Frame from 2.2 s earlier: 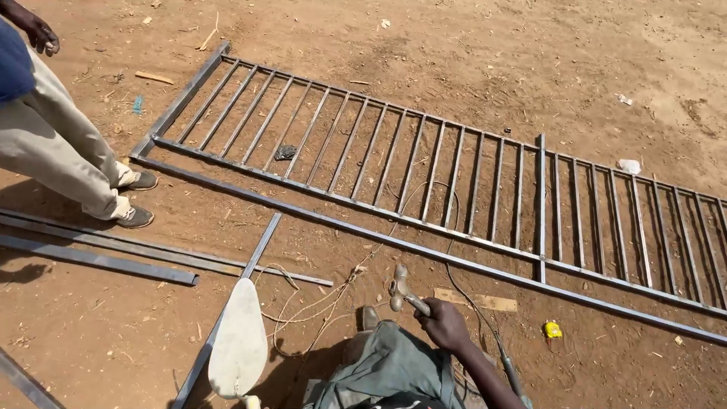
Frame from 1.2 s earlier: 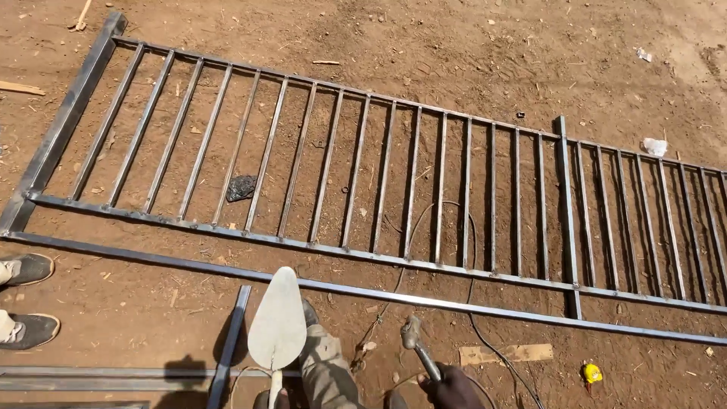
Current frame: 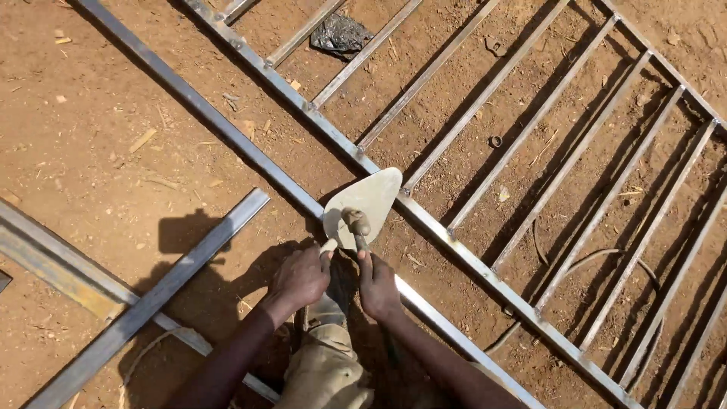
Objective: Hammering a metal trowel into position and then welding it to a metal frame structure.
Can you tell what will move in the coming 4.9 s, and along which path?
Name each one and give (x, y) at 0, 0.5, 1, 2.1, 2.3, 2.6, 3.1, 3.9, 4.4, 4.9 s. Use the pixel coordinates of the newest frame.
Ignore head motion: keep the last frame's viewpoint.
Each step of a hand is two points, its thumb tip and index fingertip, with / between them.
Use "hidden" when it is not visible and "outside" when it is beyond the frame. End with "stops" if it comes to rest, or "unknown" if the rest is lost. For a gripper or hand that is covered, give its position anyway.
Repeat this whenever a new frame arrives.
pale metal trowel: (352, 216) (350, 210) (338, 203) (357, 207) (353, 205) (353, 213) (355, 209) (352, 206) (352, 208) (353, 224)
ball-peen hammer: (362, 248) (391, 232) (408, 229) (366, 248) (375, 251) (382, 250) (370, 256) (385, 243) (369, 254) (442, 237)
left hand: (330, 257)/(322, 270) (330, 253)/(322, 255) (318, 262)/(313, 251) (337, 262)/(326, 266) (337, 260)/(327, 266) (338, 260)/(327, 265) (338, 261)/(330, 269) (338, 258)/(330, 266) (337, 257)/(329, 268) (317, 254)/(313, 243)
right hand: (363, 251)/(353, 269) (397, 235)/(386, 260) (414, 237)/(400, 260) (365, 261)/(369, 278) (375, 261)/(375, 263) (379, 260)/(378, 266) (370, 265)/(373, 264) (384, 257)/(378, 257) (373, 257)/(369, 263) (455, 240)/(433, 236)

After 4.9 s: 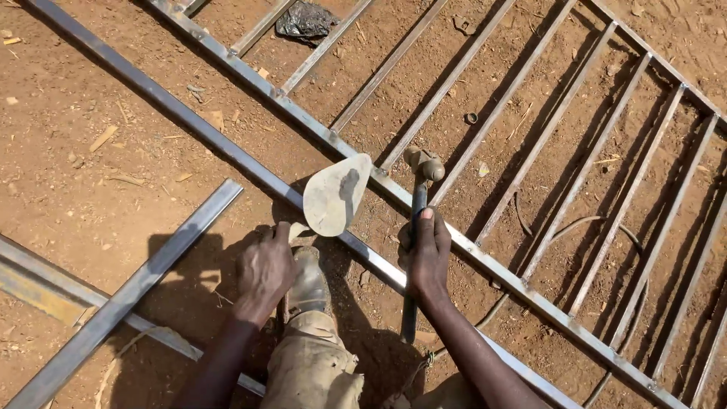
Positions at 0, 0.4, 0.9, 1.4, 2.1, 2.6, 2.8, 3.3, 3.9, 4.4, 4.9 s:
pale metal trowel: (331, 204) (327, 181) (325, 183) (319, 195) (319, 187) (317, 189) (317, 182) (320, 187) (314, 189) stops
ball-peen hammer: (419, 208) (440, 203) (404, 218) (358, 220) (351, 220) (334, 240) (338, 230) (337, 231) (330, 232) (334, 229) (343, 216)
left hand: (294, 237)/(289, 226) (294, 242)/(288, 230) (310, 242)/(306, 225) (309, 235)/(303, 242) (303, 231)/(302, 238) (304, 230)/(299, 233) (305, 226)/(298, 227) (310, 230)/(301, 231) (304, 231)/(300, 234) (310, 237)/(304, 247) (312, 234)/(307, 242)
right hand: (433, 209)/(411, 208) (450, 213)/(432, 213) (411, 215)/(397, 220) (367, 228)/(356, 241) (361, 234)/(350, 237) (350, 247)/(347, 246) (348, 237)/(343, 240) (344, 237)/(344, 240) (343, 240)/(339, 241) (343, 239)/(343, 232) (354, 230)/(345, 237)

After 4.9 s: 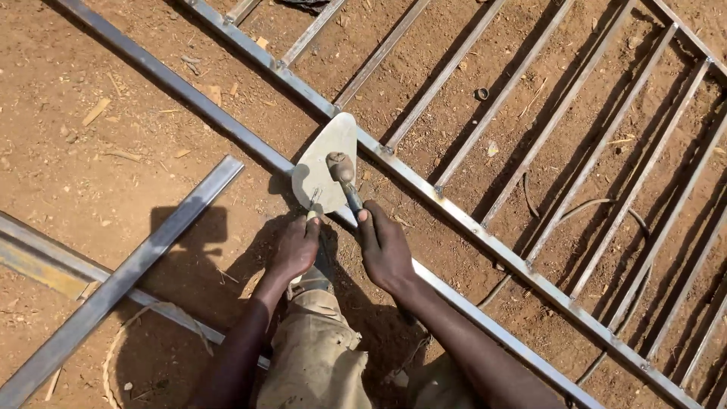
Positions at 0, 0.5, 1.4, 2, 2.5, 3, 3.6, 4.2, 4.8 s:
pale metal trowel: (321, 176) (332, 175) (341, 174) (334, 177) (338, 178) (340, 187) (346, 185) (356, 194) (337, 170)
ball-peen hammer: (353, 201) (371, 201) (376, 190) (360, 203) (357, 199) (347, 217) (364, 211) (357, 216) (366, 212)
right hand: (365, 217)/(354, 223) (375, 216)/(358, 219) (386, 200)/(374, 196) (371, 212)/(359, 231) (364, 217)/(354, 223) (353, 225)/(353, 227) (372, 220)/(364, 220) (370, 216)/(368, 226) (373, 225)/(367, 232)

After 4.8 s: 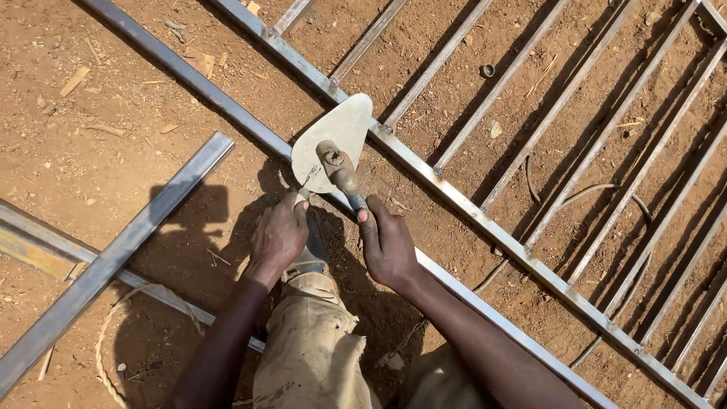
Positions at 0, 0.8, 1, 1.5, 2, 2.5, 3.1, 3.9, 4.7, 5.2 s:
ball-peen hammer: (354, 198) (331, 212) (339, 201) (329, 209) (339, 204) (362, 191) (346, 200) (341, 200) (357, 203) (357, 203)
left hand: (302, 206)/(296, 199) (298, 212)/(299, 216) (302, 212)/(298, 203) (306, 210)/(301, 204) (312, 214)/(303, 202) (314, 205)/(307, 195) (309, 211)/(308, 199) (314, 213)/(302, 196) (309, 217)/(303, 199) (292, 212)/(293, 194)
right hand: (361, 211)/(355, 219) (343, 221)/(338, 232) (352, 217)/(347, 229) (341, 222)/(341, 230) (353, 213)/(348, 225) (364, 207)/(352, 214) (356, 210)/(349, 213) (347, 211)/(340, 219) (368, 206)/(363, 213) (364, 211)/(357, 224)

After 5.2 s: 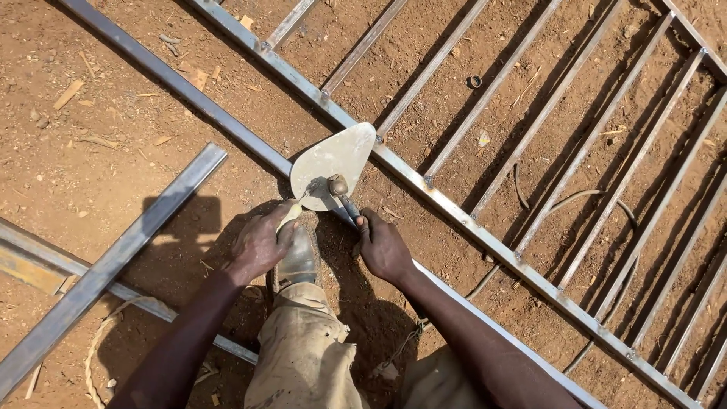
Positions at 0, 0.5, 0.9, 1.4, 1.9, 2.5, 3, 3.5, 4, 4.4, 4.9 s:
pale metal trowel: (325, 175) (331, 190) (333, 195) (328, 176) (328, 175) (330, 172) (332, 174) (331, 176) (329, 179) (329, 171) (326, 183)
ball-peen hammer: (352, 211) (344, 189) (348, 194) (352, 191) (334, 210) (335, 211) (368, 204) (345, 211) (346, 219) (365, 207) (347, 218)
left hand: (288, 223)/(289, 204) (297, 231)/(297, 216) (295, 233)/(297, 219) (297, 222)/(296, 204) (311, 223)/(300, 213) (306, 226)/(296, 220) (307, 227)/(303, 226) (310, 227)/(303, 222) (309, 224)/(302, 218) (309, 223)/(298, 215) (305, 229)/(297, 220)
right hand: (359, 220)/(353, 233) (357, 194)/(344, 197) (355, 208)/(343, 208) (363, 206)/(348, 208) (345, 222)/(339, 221) (347, 227)/(340, 231) (369, 216)/(351, 221) (359, 223)/(346, 230) (362, 224)/(357, 243) (372, 218)/(361, 230) (371, 223)/(361, 241)

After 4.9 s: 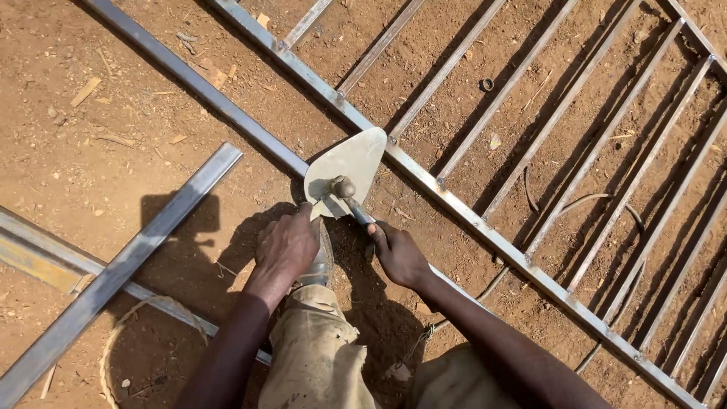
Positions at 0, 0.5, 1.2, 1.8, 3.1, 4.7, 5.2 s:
pale metal trowel: (338, 178) (338, 180) (337, 177) (341, 172) (357, 170) hidden hidden
ball-peen hammer: (360, 215) (362, 210) (415, 203) (370, 216) (396, 276) hidden hidden
left hand: (317, 224)/(308, 214) (314, 229)/(305, 220) (312, 217)/(302, 219) (318, 222)/(306, 214) (325, 231)/(323, 211) unknown
right hand: (385, 221)/(373, 238) (377, 221)/(372, 241) (416, 215)/(393, 231) (386, 228)/(383, 242) (394, 282)/(404, 279) unknown

